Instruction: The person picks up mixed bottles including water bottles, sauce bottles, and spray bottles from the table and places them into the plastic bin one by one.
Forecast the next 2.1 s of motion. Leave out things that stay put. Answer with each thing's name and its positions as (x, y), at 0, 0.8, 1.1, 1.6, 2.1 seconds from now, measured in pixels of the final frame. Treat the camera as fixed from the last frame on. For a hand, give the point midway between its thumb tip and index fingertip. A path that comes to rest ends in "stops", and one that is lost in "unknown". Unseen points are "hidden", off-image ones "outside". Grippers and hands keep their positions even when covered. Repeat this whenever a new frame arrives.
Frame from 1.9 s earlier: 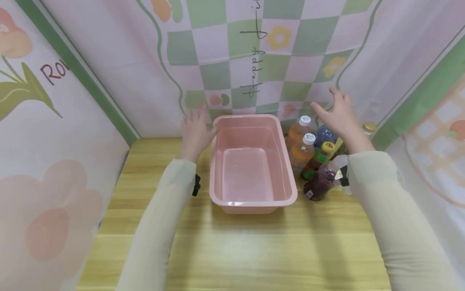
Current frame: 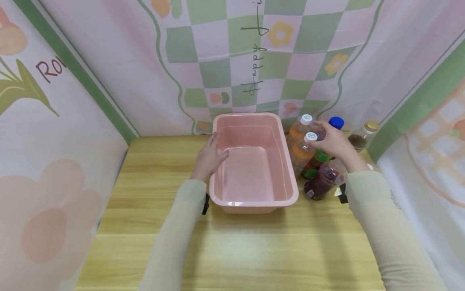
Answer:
orange drink bottle with white cap: (302, 154) (303, 154) (304, 149) (306, 135) (309, 107)
right hand: (319, 131) (318, 133) (322, 125) (329, 104) (334, 69)

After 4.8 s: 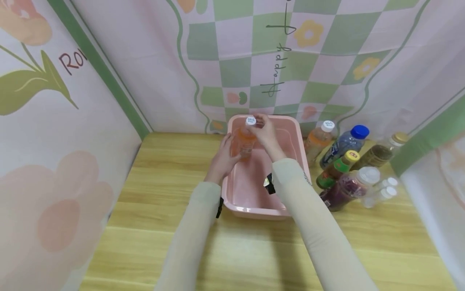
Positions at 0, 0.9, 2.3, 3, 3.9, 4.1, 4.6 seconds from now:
right hand: (261, 120) (266, 122) (358, 87) (421, 96) unknown

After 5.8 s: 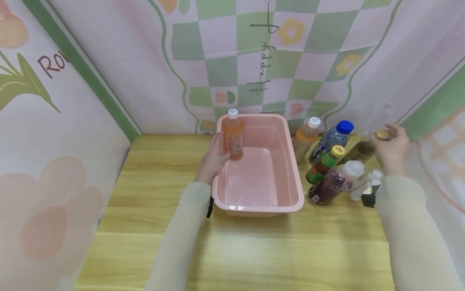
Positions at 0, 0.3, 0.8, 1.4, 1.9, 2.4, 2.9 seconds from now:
amber bottle with gold cap: (363, 151) (363, 151) (375, 143) (400, 122) (405, 103) (377, 89) (325, 95)
right hand: (389, 130) (389, 130) (408, 117) (452, 85) (462, 54) (424, 33) (360, 41)

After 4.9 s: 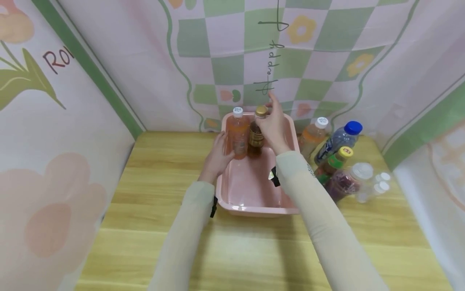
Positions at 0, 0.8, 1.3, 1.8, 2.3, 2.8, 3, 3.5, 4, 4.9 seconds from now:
right hand: (273, 104) (273, 111) (272, 113) (276, 110) (293, 102) (321, 97) (335, 100) (353, 112) (361, 124) (359, 141)

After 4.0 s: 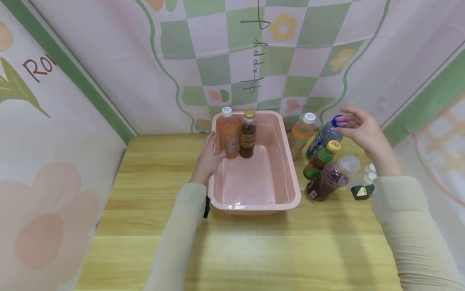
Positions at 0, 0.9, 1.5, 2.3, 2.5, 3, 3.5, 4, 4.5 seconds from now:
green-labeled sauce bottle with yellow cap: (320, 160) (320, 160) (320, 160) (319, 158) (318, 159) (320, 154) (325, 136) (315, 125) (309, 112)
right hand: (346, 118) (346, 135) (339, 141) (339, 138) (341, 136) (348, 130) (359, 107) (358, 89) (343, 73)

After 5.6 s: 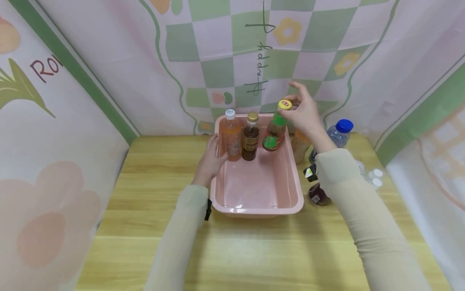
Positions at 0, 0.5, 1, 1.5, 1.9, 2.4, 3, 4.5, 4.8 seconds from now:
green-labeled sauce bottle with yellow cap: (276, 129) (272, 133) (270, 137) (268, 138) (269, 141) stops
right hand: (294, 96) (288, 105) (284, 109) (283, 111) (284, 115) (283, 117) (282, 120) (279, 122) (282, 116)

